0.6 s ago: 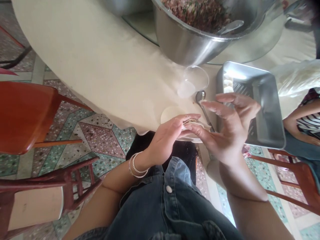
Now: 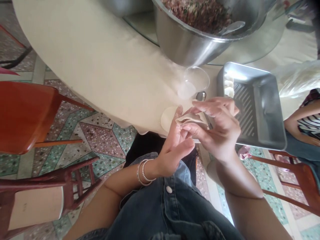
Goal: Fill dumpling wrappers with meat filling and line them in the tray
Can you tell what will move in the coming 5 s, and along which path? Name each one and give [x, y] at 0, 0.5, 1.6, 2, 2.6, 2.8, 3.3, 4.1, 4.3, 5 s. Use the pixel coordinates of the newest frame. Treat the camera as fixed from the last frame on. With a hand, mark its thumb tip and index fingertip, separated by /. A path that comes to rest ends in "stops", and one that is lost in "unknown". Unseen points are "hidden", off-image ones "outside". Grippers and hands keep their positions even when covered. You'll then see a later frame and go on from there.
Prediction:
dumpling wrapper: [192, 121] [194, 131] [189, 128] [194, 128] [189, 127] [185, 124] [186, 126] [186, 137] [194, 135] [227, 96]
left hand: [193, 138]/[183, 103] [201, 146]/[199, 108] [185, 126]/[195, 119] [188, 128]/[194, 125] [189, 122]/[194, 114] [184, 119]/[189, 120] [183, 122]/[188, 106] [182, 120]/[211, 119] [189, 125]/[214, 122] [161, 110]/[179, 103]
right hand: [185, 123]/[189, 111] [189, 127]/[192, 113] [194, 160]/[214, 94] [176, 161]/[191, 114] [180, 160]/[199, 112] [175, 161]/[201, 112] [190, 128]/[190, 117] [196, 140]/[193, 139] [195, 145]/[190, 143] [229, 93]/[224, 93]

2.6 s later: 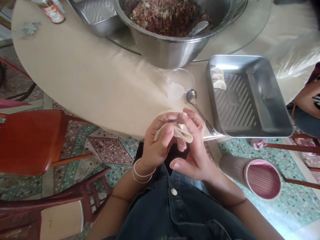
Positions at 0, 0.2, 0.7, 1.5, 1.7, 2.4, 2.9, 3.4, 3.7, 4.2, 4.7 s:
dumpling wrapper: [175, 132] [172, 129] [174, 131] [174, 142] [182, 139] [218, 90] [223, 92] stops
dumpling wrapper: [169, 123] [169, 123] [169, 123] [169, 123] [169, 123] [169, 123] [169, 123] [166, 123] [165, 124] [168, 123] [163, 120]
left hand: [173, 128]/[178, 118] [169, 125]/[174, 125] [167, 128]/[172, 111] [164, 128]/[193, 121] [172, 131]/[198, 123] [146, 119]/[163, 109] [162, 119]/[160, 105] [161, 117]/[162, 115] [161, 118]/[162, 112] [168, 126]/[171, 119] [159, 121]/[163, 116]
right hand: [169, 167]/[180, 117] [166, 167]/[184, 115] [179, 131]/[175, 121] [185, 144]/[181, 143] [186, 148]/[179, 147] [219, 87]/[215, 88] [222, 86]/[219, 82] [170, 115]/[166, 108] [170, 115]/[164, 112] [176, 126]/[167, 120] unknown

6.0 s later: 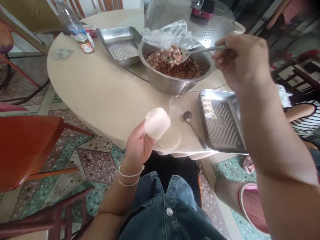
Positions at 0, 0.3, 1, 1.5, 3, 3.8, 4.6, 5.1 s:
dumpling wrapper: [157, 123] [170, 126] [169, 132] [161, 132] [166, 139] [170, 142] [171, 142] [165, 136]
long metal filling spoon: [198, 51] [194, 115] [198, 83] [201, 60] [183, 77] stops
left hand: [146, 119]/[154, 114] [155, 117]/[168, 111] [157, 122]/[172, 118] [147, 126]/[160, 118] [155, 131]/[169, 128] [162, 132]/[176, 130] [161, 132]/[174, 129] [152, 129]/[163, 123]
right hand: [225, 38]/[215, 46] [238, 115]/[231, 114] unknown

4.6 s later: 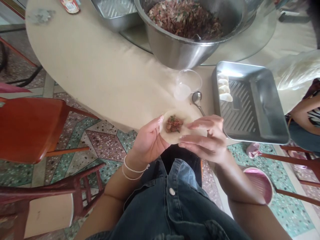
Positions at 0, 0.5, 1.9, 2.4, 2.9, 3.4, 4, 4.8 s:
dumpling wrapper: [175, 127] [168, 120] [158, 112] [166, 119] [162, 116] [166, 121] [167, 119] [173, 122]
left hand: [164, 115]/[180, 111] [153, 111]/[166, 104] [144, 104]/[155, 92] [155, 106]/[171, 103] [147, 106]/[161, 101] [153, 106]/[170, 106] [146, 104]/[173, 102] [159, 107]/[189, 103]
right hand: [184, 143]/[184, 138] [172, 87]/[183, 97] [183, 94]/[179, 90] [174, 122]/[168, 102] [179, 71]/[183, 90] [170, 129]/[164, 108] [165, 155]/[159, 130] [180, 154]/[175, 139]

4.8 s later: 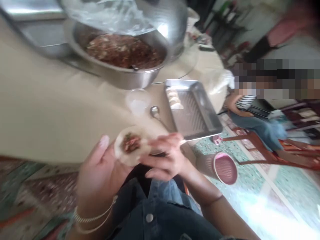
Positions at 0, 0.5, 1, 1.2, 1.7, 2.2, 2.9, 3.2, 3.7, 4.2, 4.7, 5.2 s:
dumpling wrapper: [131, 145] [137, 144] [143, 148] [143, 151] [140, 156] [142, 149] [148, 142] [147, 145] [146, 153] [152, 147] [146, 147] [143, 157]
right hand: [146, 176]/[139, 161] [150, 159]/[141, 158] [147, 154]/[144, 152] [150, 153]/[147, 151] [148, 152]/[143, 152] [147, 146]/[147, 145] [147, 142]/[148, 135] [147, 146]/[146, 144] [149, 151]/[142, 148] [141, 161]/[131, 158] [141, 190]/[149, 136] [141, 196]/[143, 145]

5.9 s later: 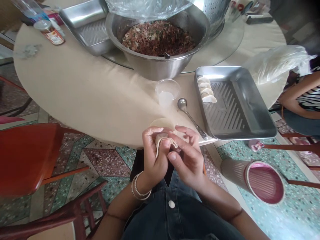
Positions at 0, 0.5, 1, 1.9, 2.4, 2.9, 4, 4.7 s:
dumpling wrapper: [166, 143] [170, 145] [174, 153] [208, 104] [209, 101] [210, 105] stops
dumpling wrapper: [162, 125] [162, 125] [162, 125] [162, 125] [162, 125] [168, 130] [165, 132] [163, 138]
left hand: [165, 141]/[164, 132] [162, 132]/[176, 129] [167, 143]/[181, 135] [142, 131]/[146, 120] [159, 128]/[158, 115] unknown
right hand: [170, 155]/[170, 135] [176, 149]/[177, 138] [181, 163]/[179, 148] [210, 103]/[205, 102] [213, 99]/[206, 100] [166, 131]/[163, 119] [165, 125]/[161, 122] [173, 135]/[170, 125]

